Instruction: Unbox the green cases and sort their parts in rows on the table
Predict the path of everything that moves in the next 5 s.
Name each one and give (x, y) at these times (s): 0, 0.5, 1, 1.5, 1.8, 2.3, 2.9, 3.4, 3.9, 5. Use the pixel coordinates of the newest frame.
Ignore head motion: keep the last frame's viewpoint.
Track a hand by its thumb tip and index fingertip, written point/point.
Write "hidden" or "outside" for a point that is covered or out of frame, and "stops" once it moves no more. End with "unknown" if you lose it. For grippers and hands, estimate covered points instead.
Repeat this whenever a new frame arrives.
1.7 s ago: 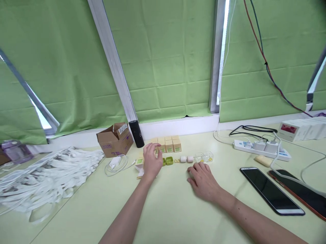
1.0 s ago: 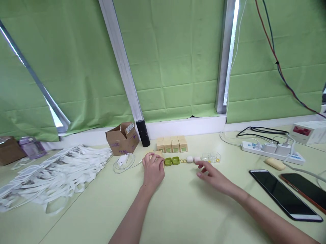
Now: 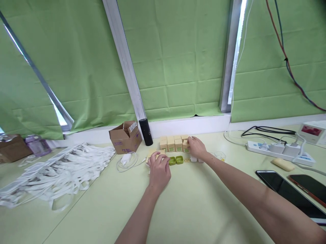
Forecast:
small yellow carton: (186, 145) (187, 147) (198, 176) (199, 177) (196, 175) (196, 174) (196, 174) (194, 170) (190, 166) (196, 173)
left hand: (166, 163)/(171, 161) (168, 162)/(173, 159) (189, 181)/(190, 164) (188, 180)/(189, 163) (184, 173)/(186, 165) (183, 174)/(186, 167) (192, 182)/(188, 165) (194, 179)/(187, 168) (183, 172)/(189, 166) (194, 181)/(194, 166)
right hand: (190, 147)/(187, 144) (189, 152)/(188, 142) (197, 184)/(199, 165) (202, 179)/(203, 168) (203, 175)/(207, 174) (209, 176)/(199, 170) (206, 179)/(200, 175) (207, 179)/(199, 172) (206, 180)/(198, 172) (201, 171)/(200, 161)

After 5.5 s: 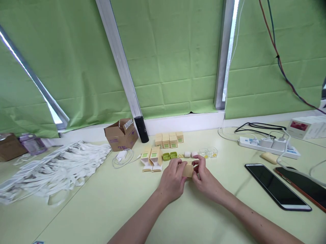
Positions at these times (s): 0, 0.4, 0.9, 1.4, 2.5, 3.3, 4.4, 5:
small yellow carton: (187, 169) (186, 166) (189, 165) (184, 163) (186, 164) (184, 164) (176, 154) (173, 152)
green case lid with white insert: hidden hidden hidden hidden (186, 164) (188, 164) (197, 163) (193, 170)
clear plastic case base: hidden hidden hidden hidden hidden hidden (196, 169) (194, 175)
left hand: (184, 177)/(189, 164) (182, 174)/(183, 160) (183, 173)/(188, 163) (181, 171)/(185, 163) (180, 171)/(186, 157) (181, 172)/(187, 156) (171, 163)/(165, 150) (168, 154)/(172, 149)
right hand: (193, 172)/(192, 158) (197, 164)/(197, 154) (206, 166)/(193, 154) (198, 174)/(185, 167) (196, 167)/(192, 164) (192, 162)/(193, 168) (198, 156)/(201, 161) (194, 163)/(193, 162)

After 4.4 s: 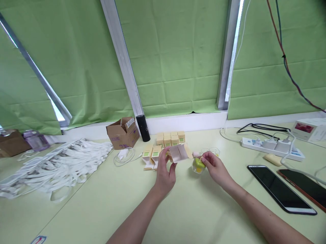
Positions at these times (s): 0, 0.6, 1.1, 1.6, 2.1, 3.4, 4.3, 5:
small yellow carton: (178, 153) (174, 151) (180, 153) (188, 151) (186, 152) (187, 150) (189, 151) (188, 153)
green case lid with white insert: (199, 163) (195, 169) stops
clear plastic case base: (198, 169) (195, 175) stops
left hand: (173, 162)/(167, 149) (170, 154)/(174, 149) (174, 156)/(178, 150) (181, 163)/(180, 151) (184, 165)/(181, 153) (187, 161)/(183, 150) (189, 163)/(187, 155) (190, 166)/(183, 152)
right hand: (201, 156)/(202, 161) (196, 163)/(194, 162) (184, 154)/(182, 155) (193, 151)/(191, 157) (190, 154)/(188, 154) (190, 154)/(190, 151) (194, 152)/(192, 151) (193, 152)/(187, 151)

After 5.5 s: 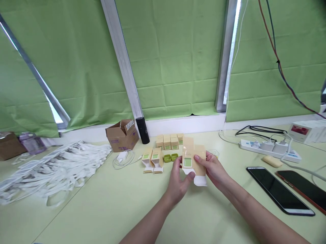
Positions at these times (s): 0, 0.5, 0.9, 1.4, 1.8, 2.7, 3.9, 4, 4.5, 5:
small yellow carton: (194, 159) (190, 157) (183, 161) (177, 155) (157, 162) (153, 187) (155, 180) stops
green case lid with white insert: (197, 173) (197, 173) (197, 173) (197, 173) (197, 173) (197, 173) (197, 171) (197, 171) (189, 161) (192, 162)
clear plastic case base: (196, 178) (196, 178) (196, 178) (196, 178) (196, 178) (196, 178) (197, 177) (197, 177) (193, 164) (193, 167)
left hand: (195, 171)/(189, 158) (187, 163)/(185, 161) (172, 164)/(181, 164) (171, 158)/(174, 160) (157, 166)/(151, 171) (154, 186)/(142, 191) (198, 183)/(198, 168) (198, 181)/(198, 169) (192, 162)/(193, 162) (191, 164)/(191, 158)
right hand: (195, 155)/(191, 152) (196, 154)/(191, 153) (204, 152)/(205, 162) (200, 158)/(202, 166) (201, 157)/(200, 165) (201, 158)/(199, 166) (203, 155)/(202, 162) (203, 156)/(202, 161) (200, 161)/(195, 163) (198, 163)/(193, 161)

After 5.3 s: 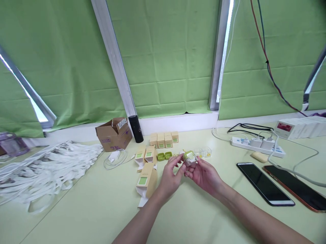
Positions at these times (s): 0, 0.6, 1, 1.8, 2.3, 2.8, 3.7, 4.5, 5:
green case lid with white insert: (187, 157) (188, 158) (184, 161) (186, 165) (183, 167) (181, 164) (172, 158) stops
clear plastic case base: (191, 160) (191, 161) (190, 162) (191, 165) (186, 171) (189, 168) (212, 159) (209, 154) (206, 153)
left hand: (185, 165)/(185, 154) (185, 164)/(183, 155) (190, 170)/(181, 157) (187, 172)/(187, 161) (183, 163)/(182, 167) (177, 157)/(175, 162) (168, 152)/(168, 157) stops
right hand: (197, 155)/(187, 157) (194, 161)/(191, 155) (192, 169)/(195, 152) (189, 171)/(187, 159) (182, 172)/(182, 168) (184, 171)/(185, 163) (216, 163)/(211, 155) (213, 157)/(210, 149) (203, 160)/(200, 158)

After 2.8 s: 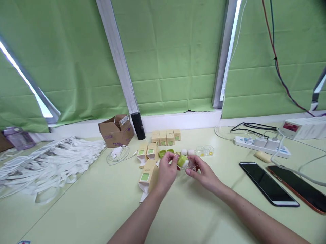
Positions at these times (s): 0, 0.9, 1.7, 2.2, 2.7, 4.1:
green case lid with white insert: (182, 161) (173, 155) (174, 155) (174, 155) (174, 155) (183, 158)
clear plastic case base: (191, 166) (214, 158) (210, 152) (208, 151) hidden (210, 153)
left hand: (179, 154)/(177, 159) (170, 149)/(170, 154) (171, 150)/(171, 154) (171, 149)/(171, 154) (172, 150)/(171, 155) (185, 160)/(184, 156)
right hand: (186, 169)/(186, 161) (218, 161)/(213, 153) (214, 156)/(212, 148) (205, 159)/(201, 156) (204, 155)/(201, 151) (182, 164)/(183, 152)

